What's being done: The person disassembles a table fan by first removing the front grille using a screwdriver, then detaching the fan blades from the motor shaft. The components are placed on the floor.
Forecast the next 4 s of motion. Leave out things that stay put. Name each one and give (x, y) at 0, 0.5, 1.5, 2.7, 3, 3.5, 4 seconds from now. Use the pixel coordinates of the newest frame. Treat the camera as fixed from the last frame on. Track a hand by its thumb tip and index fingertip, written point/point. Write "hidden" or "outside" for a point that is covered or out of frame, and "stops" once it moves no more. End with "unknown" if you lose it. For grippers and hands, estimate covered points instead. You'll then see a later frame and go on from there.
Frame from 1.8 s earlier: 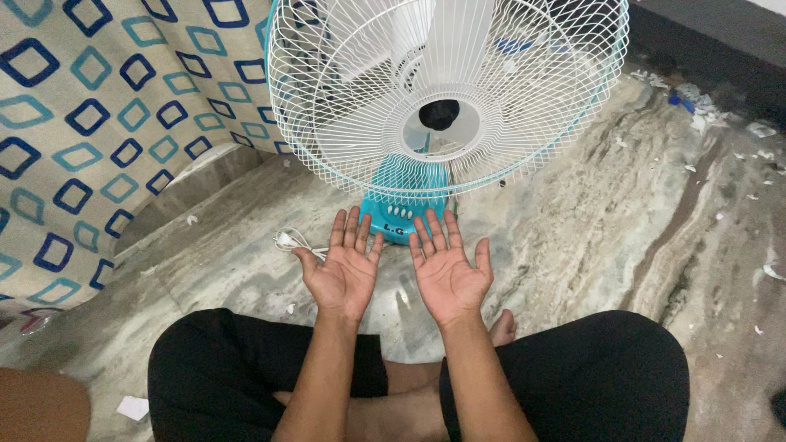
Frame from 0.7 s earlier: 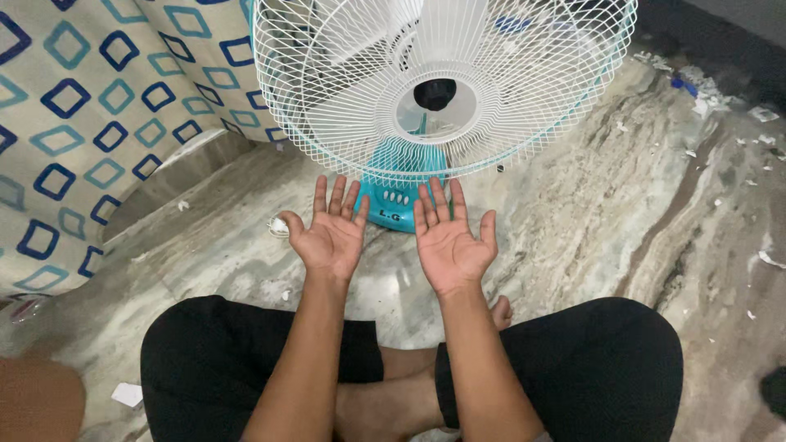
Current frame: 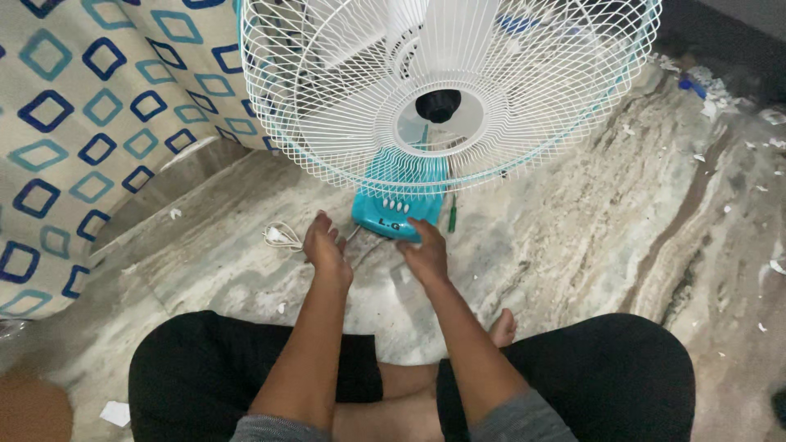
teal table fan with white wire grille: (436, 114) (438, 110) (431, 83) (431, 96) (430, 93) (427, 102) (425, 102)
left hand: (322, 215)/(323, 213) (397, 223)/(366, 206) (358, 181)/(334, 146) (317, 84)/(265, 52) (315, 83)/(261, 56) (318, 95)/(255, 45) (305, 72)/(271, 52)
right hand: (398, 243)/(409, 215) (392, 259)/(398, 220) (461, 169)/(474, 146) (549, 50)/(636, 5) (550, 48)/outside (552, 64)/(630, 9) (565, 66)/(598, 35)

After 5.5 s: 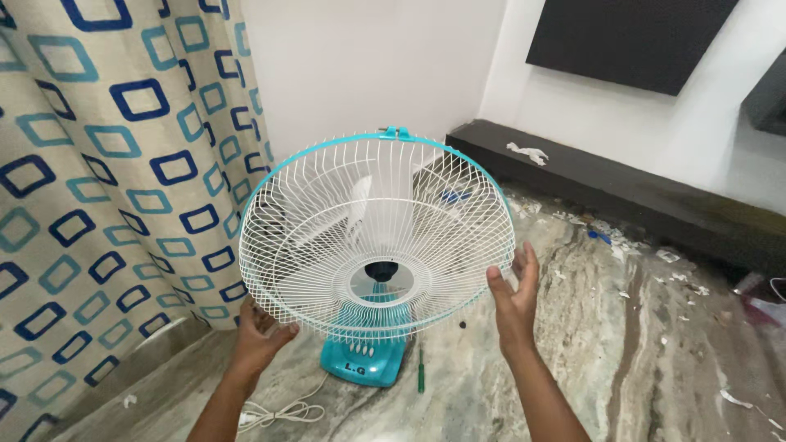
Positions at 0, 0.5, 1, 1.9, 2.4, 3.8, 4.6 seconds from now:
teal table fan with white wire grille: (381, 277) (391, 276) (386, 283) (360, 267) (353, 277) (299, 343) (298, 345)
left hand: (300, 323)/(257, 291) (316, 359)/(325, 378) (366, 356)/(356, 356) (319, 369)/(311, 365) (224, 375)/(207, 355) (83, 371)/(50, 356) (165, 354)/(151, 309)
right hand: (491, 267)/(526, 243) (472, 226)/(504, 180) (477, 242)/(494, 190) (478, 240)/(491, 203) (475, 308)/(494, 290) (377, 439)/(388, 433) outside

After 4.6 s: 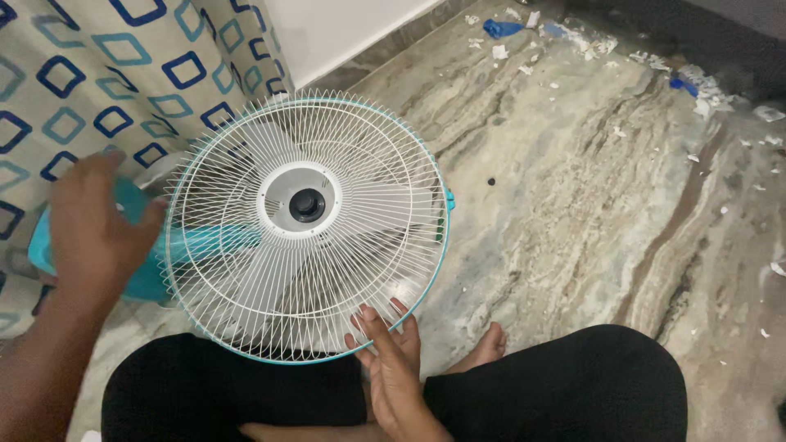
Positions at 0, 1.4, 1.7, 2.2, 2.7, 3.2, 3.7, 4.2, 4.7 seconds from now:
green-handled screwdriver: (440, 225) hidden hidden (455, 232) (467, 236) (462, 241) (462, 241) (456, 243) (455, 242)
left hand: (153, 209)/(114, 160) (445, 223)/(422, 179) (451, 225)/(462, 188) (447, 217)/(441, 189) (444, 217)/(440, 191) (443, 214)/(441, 191) (444, 212)/(441, 191) (443, 214)/(443, 189) (445, 203)/(443, 192)
right hand: (369, 313)/(383, 299) (444, 236)/(446, 220) (437, 244)/(440, 226) (461, 238)/(460, 229) (476, 245)/(467, 241) (468, 248)/(462, 242) (462, 247)/(462, 239) (453, 248)/(453, 238) (459, 250)/(451, 243)

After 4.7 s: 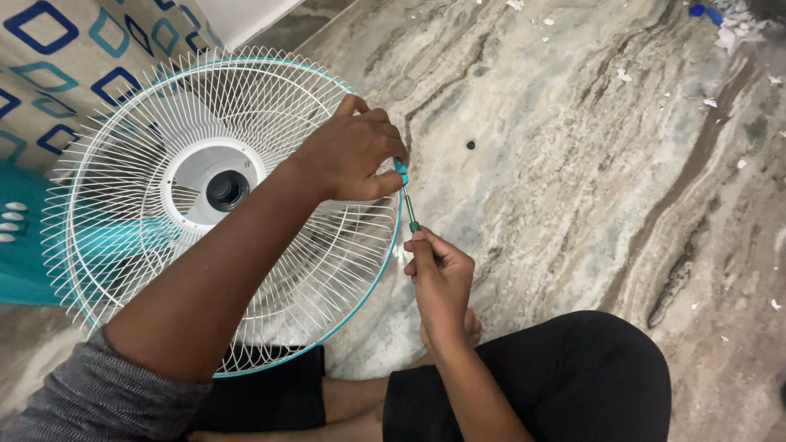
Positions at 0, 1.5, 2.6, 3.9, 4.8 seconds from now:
left hand: (392, 182)/(393, 166) (392, 174)/(394, 168) (390, 172)/(388, 170) (389, 165)/(385, 172) (397, 229)/(395, 169)
right hand: (414, 236)/(408, 226) (409, 225)/(407, 224) (425, 216)/(409, 205) (405, 219)/(411, 208) (406, 220)/(406, 211)

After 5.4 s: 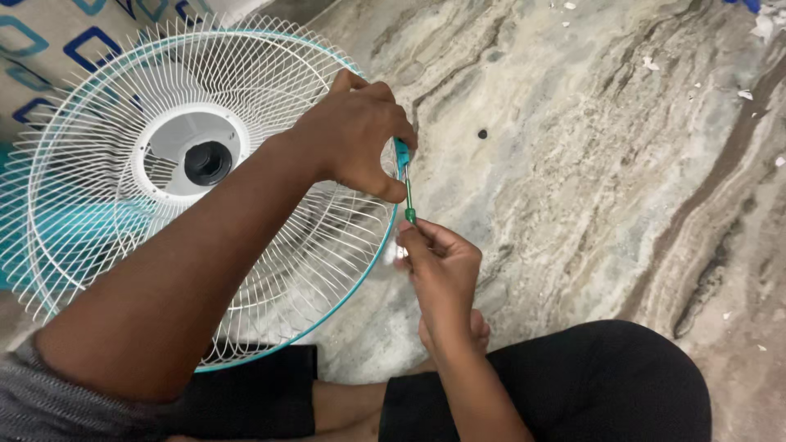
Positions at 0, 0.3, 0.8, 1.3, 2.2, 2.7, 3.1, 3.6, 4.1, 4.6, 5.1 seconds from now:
left hand: (390, 197)/(401, 151) (387, 196)/(401, 155) (388, 197)/(401, 153) (388, 192)/(397, 152) (391, 192)/(395, 153) (390, 190)/(395, 152) (390, 191)/(395, 152) (391, 191)/(398, 150) (390, 193)/(395, 155) (393, 191)/(396, 154) (395, 161)/(397, 161)
right hand: (403, 230)/(401, 221) (411, 225)/(418, 214) (423, 220)/(430, 206) (415, 219)/(426, 206) (414, 220)/(425, 205) (412, 222)/(425, 207) (414, 222)/(423, 207) (411, 224)/(420, 209) (410, 224)/(421, 209) (412, 217)/(403, 210) (410, 217)/(417, 200)

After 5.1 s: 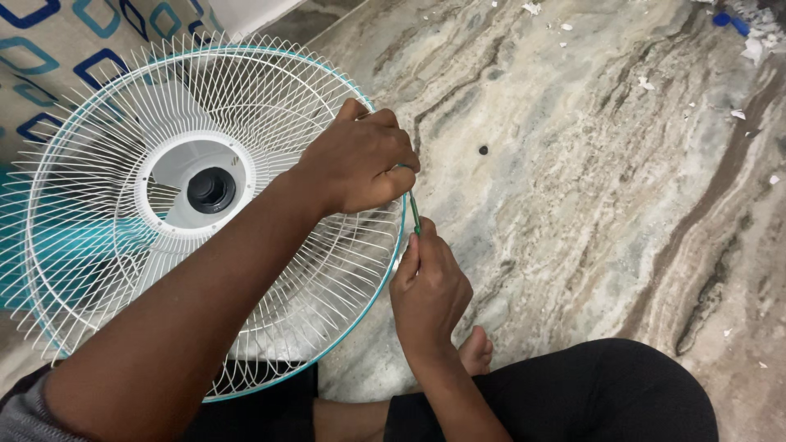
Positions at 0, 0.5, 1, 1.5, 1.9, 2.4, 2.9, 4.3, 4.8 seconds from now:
left hand: (400, 182)/(401, 180) (402, 202)/(410, 161) (396, 218)/(404, 174) stops
right hand: (414, 236)/(421, 220) (423, 244)/(417, 227) (408, 250)/(396, 251) (413, 249)/(401, 266) (410, 248)/(398, 266) (410, 246)/(397, 262) (418, 247)/(398, 249) (419, 238)/(423, 227) (418, 233)/(397, 244)

